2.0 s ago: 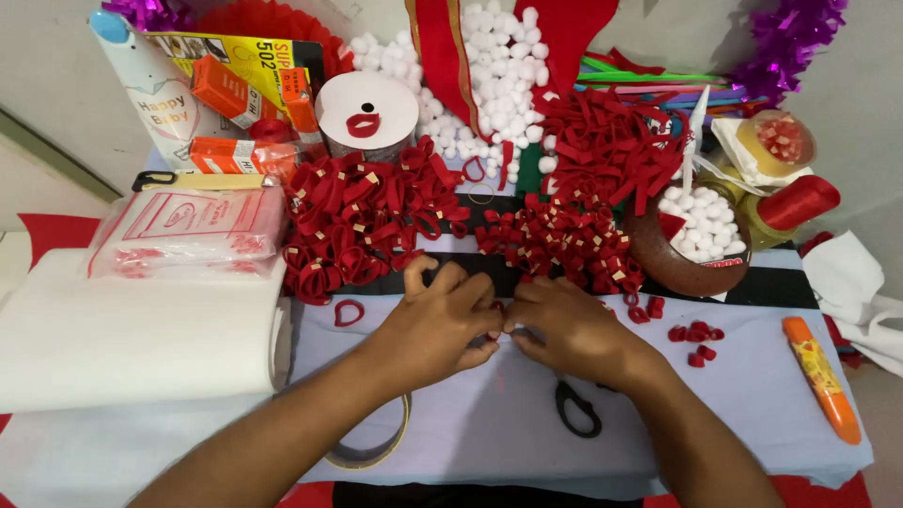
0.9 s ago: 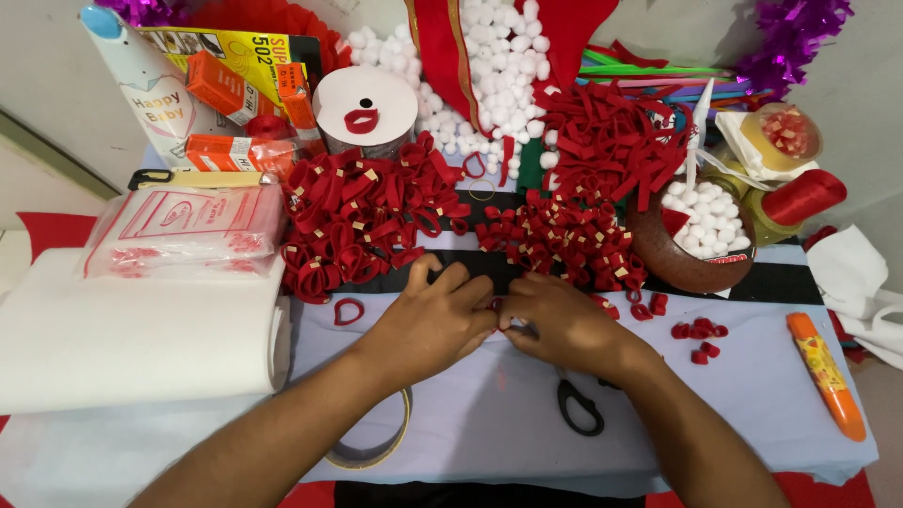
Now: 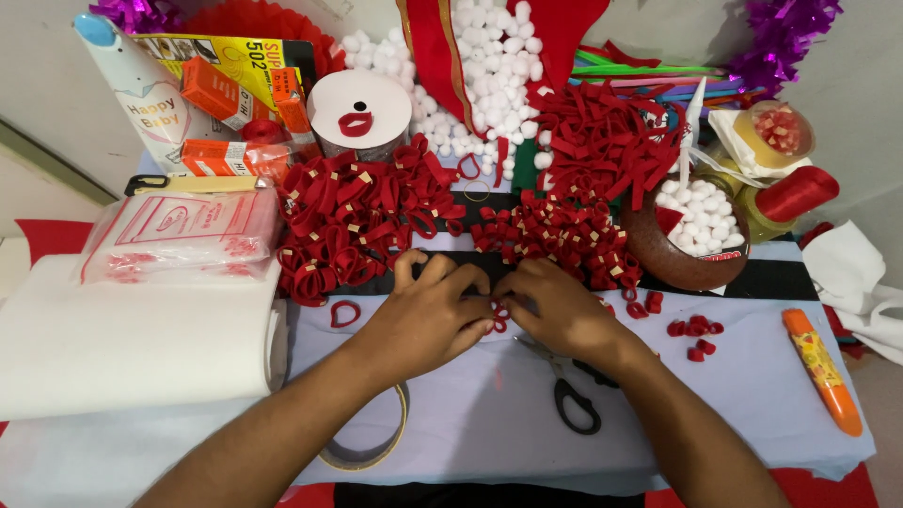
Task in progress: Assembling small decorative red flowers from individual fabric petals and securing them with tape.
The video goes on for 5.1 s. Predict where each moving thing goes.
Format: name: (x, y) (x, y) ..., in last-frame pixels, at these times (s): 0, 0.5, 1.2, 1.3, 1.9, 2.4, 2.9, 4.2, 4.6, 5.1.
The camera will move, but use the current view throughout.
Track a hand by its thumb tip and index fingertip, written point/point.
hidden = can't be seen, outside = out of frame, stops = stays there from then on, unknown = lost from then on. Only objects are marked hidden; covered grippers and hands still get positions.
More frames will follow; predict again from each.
left hand: (492, 322)/(480, 316) (483, 310)/(469, 305) (483, 304)/(467, 304) (474, 280)/(474, 273) (426, 233)/(440, 230) (424, 229)/(438, 238) (425, 233)/(440, 239) (435, 236)/(450, 239) stops
right hand: (505, 305)/(499, 299) (513, 298)/(520, 307) (508, 294)/(510, 304) (516, 267)/(516, 271) (609, 201)/(601, 197) (722, 210)/(711, 204) (691, 220)/(709, 192) (488, 326)/(484, 318) stops

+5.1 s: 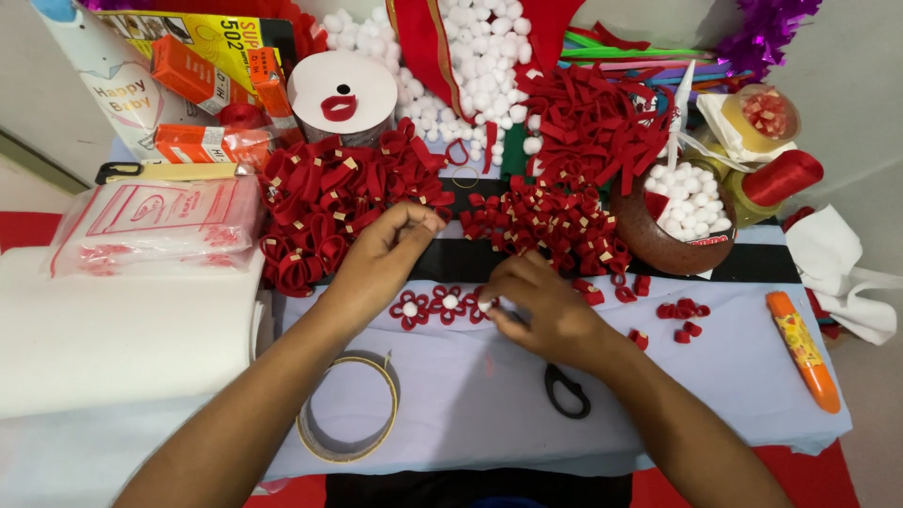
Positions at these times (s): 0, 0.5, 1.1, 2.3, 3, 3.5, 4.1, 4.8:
black-handled scissors: (564, 385) (564, 385) (548, 362) (761, 376) (759, 346) (759, 346) (735, 357) (733, 359)
small bunch of red petals: (683, 309) (683, 309) (683, 309) (683, 309) (683, 309) (648, 298) (640, 294) (640, 294)
left hand: (428, 220)/(442, 224) (429, 222)/(444, 228) (423, 229)/(438, 239) (434, 238)/(446, 244) (439, 244)/(450, 251) (437, 250)/(449, 249) (443, 254)/(454, 259) (449, 260)/(458, 264)
right hand: (486, 310)/(483, 301) (505, 295)/(494, 282) (540, 399)/(534, 338) (721, 396)/(772, 384) (706, 332)/(739, 306) (645, 301)/(637, 281) (693, 369)/(751, 361) (695, 376)/(703, 358)

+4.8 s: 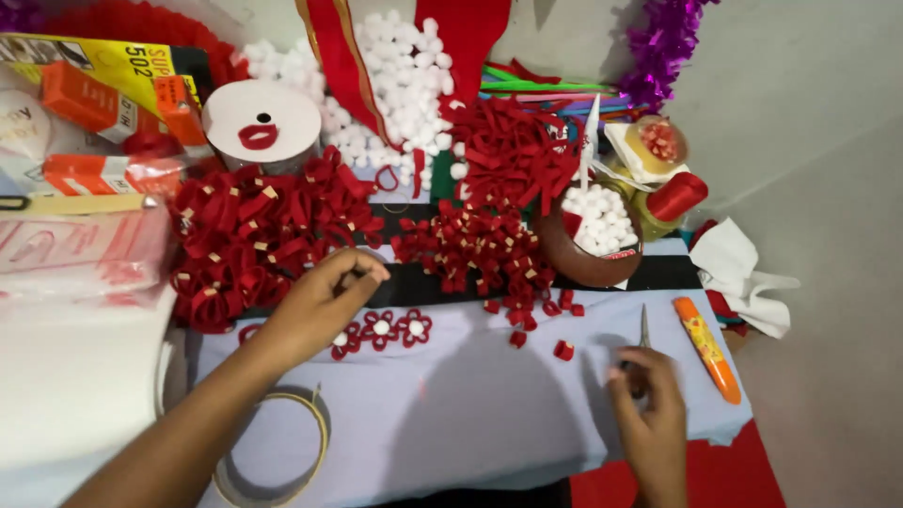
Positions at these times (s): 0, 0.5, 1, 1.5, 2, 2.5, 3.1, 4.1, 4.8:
black-handled scissors: (642, 353) (624, 354) (620, 358) (630, 352) stops
red fabric petal loop: (518, 339) (518, 339) (518, 339) (518, 339) (484, 342) (450, 345) (433, 345) (439, 366) (432, 350)
left hand: (377, 276)/(387, 279) (377, 275)/(388, 279) (374, 273)/(384, 276) (379, 275)/(389, 277) (381, 297)/(389, 285) (406, 343)/(414, 321) (431, 361)/(416, 347) (413, 347)/(407, 349) (409, 350)/(411, 339)
right hand: (613, 372)/(619, 355) (579, 335)/(573, 315) (601, 376)/(622, 351) (544, 339)/(536, 324) (487, 308)/(492, 303) (460, 353)/(452, 353) (449, 349)/(446, 344) (447, 375)/(439, 371) (441, 362)/(451, 358)

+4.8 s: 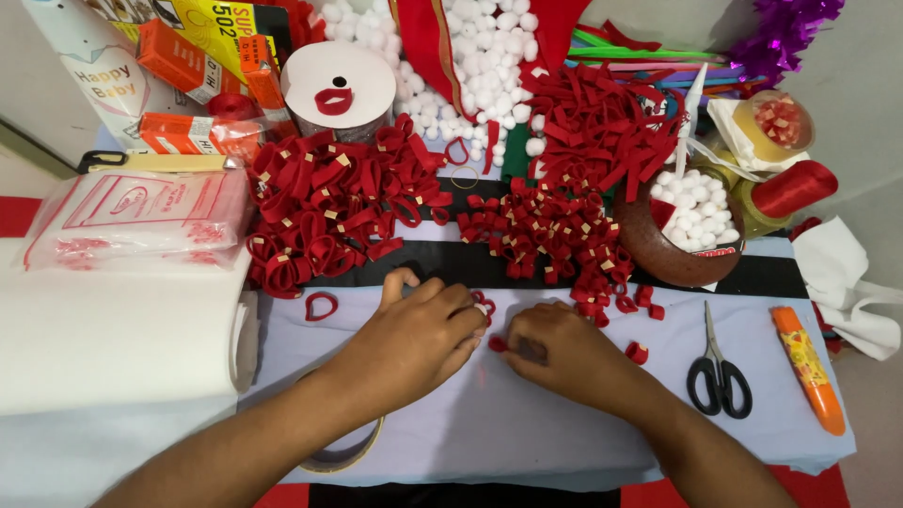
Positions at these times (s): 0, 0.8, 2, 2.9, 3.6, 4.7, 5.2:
red fabric petal loop: hidden hidden (586, 334) (587, 336) (566, 348) (511, 345) (511, 344)
left hand: (474, 340)/(476, 329) (473, 341)/(477, 331) (475, 322)/(475, 324) (480, 325)/(485, 321) (476, 334)/(482, 333) (473, 350)/(493, 343) (472, 349)/(484, 346)
right hand: (503, 354)/(515, 351) (503, 356)/(493, 349) (560, 275)/(557, 262) (603, 350)/(583, 328) (568, 361)/(566, 357) (524, 350)/(517, 345) (529, 347)/(518, 342)

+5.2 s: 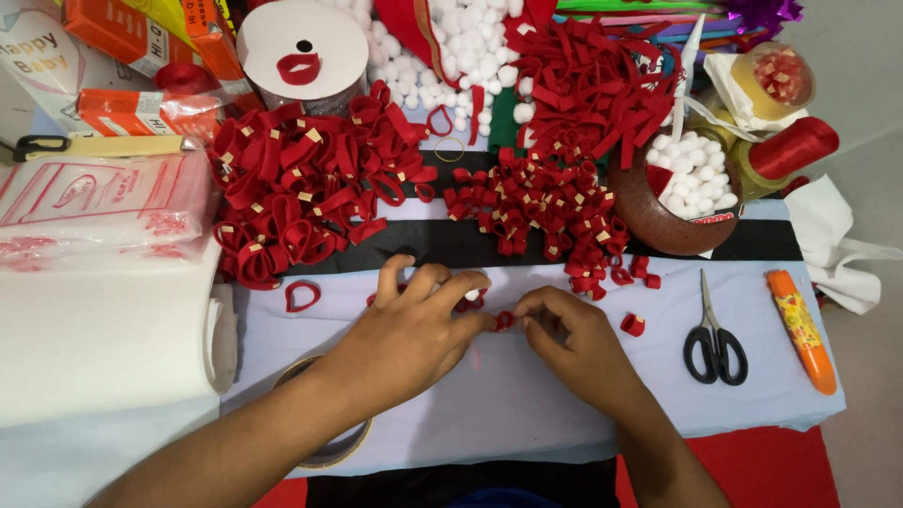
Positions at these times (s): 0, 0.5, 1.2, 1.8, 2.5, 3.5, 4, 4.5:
red fabric petal loop: hidden (623, 275) (628, 264) (627, 293) (519, 349) (521, 355) (521, 350) (517, 347)
left hand: (466, 328)/(479, 324) (456, 317)/(474, 316) (469, 332)/(481, 324) (472, 338)/(496, 323) (516, 353)/(503, 335) (510, 350)/(499, 351) (513, 346)/(502, 342) (514, 346)/(491, 346)
right hand: (525, 322)/(513, 318) (656, 283)/(639, 271) (636, 295)/(618, 259) (628, 305)/(620, 287) (523, 359)/(518, 336) (521, 369)/(523, 351) stops

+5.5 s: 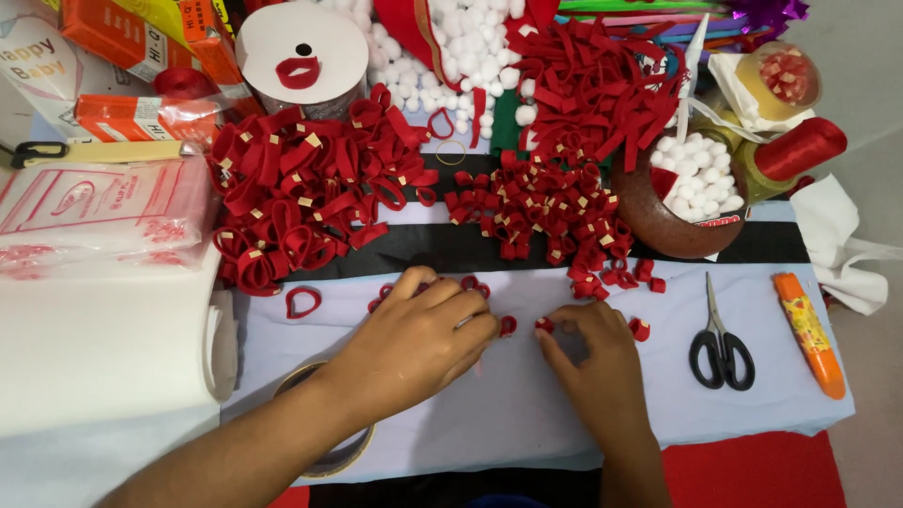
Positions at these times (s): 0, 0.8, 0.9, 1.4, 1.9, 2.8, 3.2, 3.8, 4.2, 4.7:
red fabric petal loop: (543, 326) (519, 330) (518, 329) (518, 328) (521, 332) (521, 332) (521, 332) (521, 332) hidden hidden
red fabric petal loop: hidden hidden hidden hidden hidden hidden (540, 247) (506, 319) stops
left hand: (478, 336)/(472, 337) (475, 346)/(496, 329) (476, 350)/(496, 327) (476, 350)/(496, 327) (474, 322)/(509, 293) (463, 301)/(482, 281) (462, 301)/(480, 290) (502, 334)/(493, 311) (494, 326)/(474, 329) (492, 320)/(474, 320)
right hand: (540, 334)/(545, 324) (532, 340)/(524, 329) (530, 338)/(524, 329) (525, 339)/(523, 333) (597, 337)/(578, 335) (536, 251)/(530, 239) (551, 247)/(539, 235) (518, 318)/(507, 311) (517, 322)/(505, 322) (503, 339)/(492, 315)

